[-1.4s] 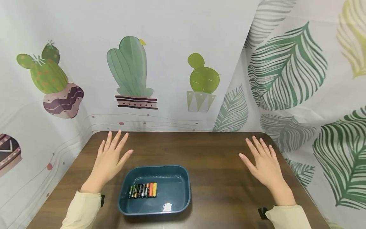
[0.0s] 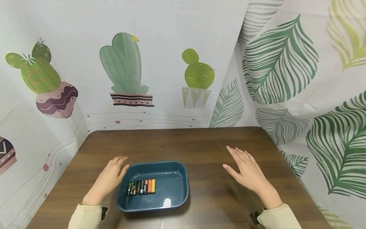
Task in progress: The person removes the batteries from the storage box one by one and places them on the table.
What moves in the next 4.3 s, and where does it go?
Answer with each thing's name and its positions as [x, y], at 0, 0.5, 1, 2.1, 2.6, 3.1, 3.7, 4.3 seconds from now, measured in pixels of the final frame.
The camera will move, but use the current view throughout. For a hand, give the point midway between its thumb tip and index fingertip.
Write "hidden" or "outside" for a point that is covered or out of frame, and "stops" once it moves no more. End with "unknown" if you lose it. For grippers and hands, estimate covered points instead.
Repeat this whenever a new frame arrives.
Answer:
left hand: [128, 162] [127, 168] [127, 172] stops
right hand: [227, 157] [224, 161] [224, 164] [210, 159] [199, 158] [186, 158] [170, 164] [156, 170]

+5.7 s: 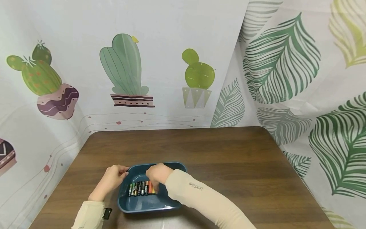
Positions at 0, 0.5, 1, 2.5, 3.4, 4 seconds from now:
yellow battery: [154, 190] [153, 190] hidden [152, 179] [182, 163] [193, 168]
right hand: [154, 189] [154, 190] [153, 190] [150, 180] [183, 166] [195, 169]

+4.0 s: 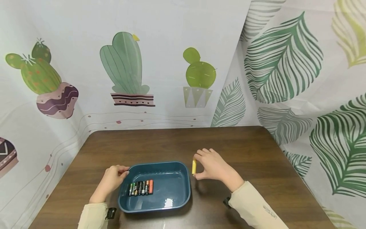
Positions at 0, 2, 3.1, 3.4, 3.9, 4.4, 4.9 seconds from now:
yellow battery: [194, 167] [194, 180] stops
right hand: [196, 169] [197, 181] [189, 169] [179, 166] [163, 167] [151, 176] [149, 185]

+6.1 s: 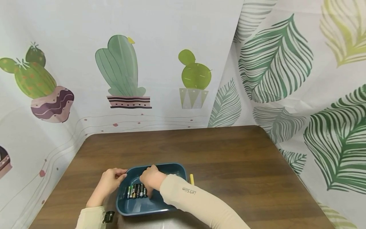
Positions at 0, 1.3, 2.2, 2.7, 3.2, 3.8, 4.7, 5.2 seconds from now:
orange battery: hidden hidden [161, 174] [174, 170] [188, 167] [196, 177] [195, 180] [195, 180]
right hand: [147, 193] [153, 189] [162, 177] [176, 173] [190, 170] [197, 177] [197, 182] [196, 182]

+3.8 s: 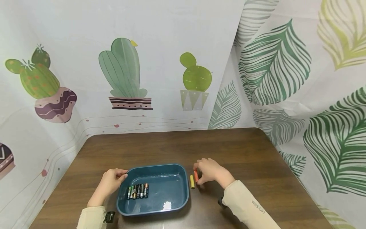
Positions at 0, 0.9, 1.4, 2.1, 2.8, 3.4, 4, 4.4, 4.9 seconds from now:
right hand: [197, 178] [197, 183] [196, 183] [191, 171] [165, 166] [149, 176] [143, 187] [144, 189] [143, 191]

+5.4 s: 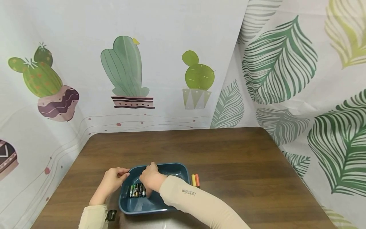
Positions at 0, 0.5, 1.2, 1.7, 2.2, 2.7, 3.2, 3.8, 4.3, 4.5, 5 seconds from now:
black battery with copper tip: hidden hidden [149, 179] [158, 171] [176, 166] [191, 166] [200, 172] [200, 179] stops
right hand: [145, 191] [146, 191] [147, 180] [159, 174] [178, 169] [193, 168] [202, 175] [203, 181] stops

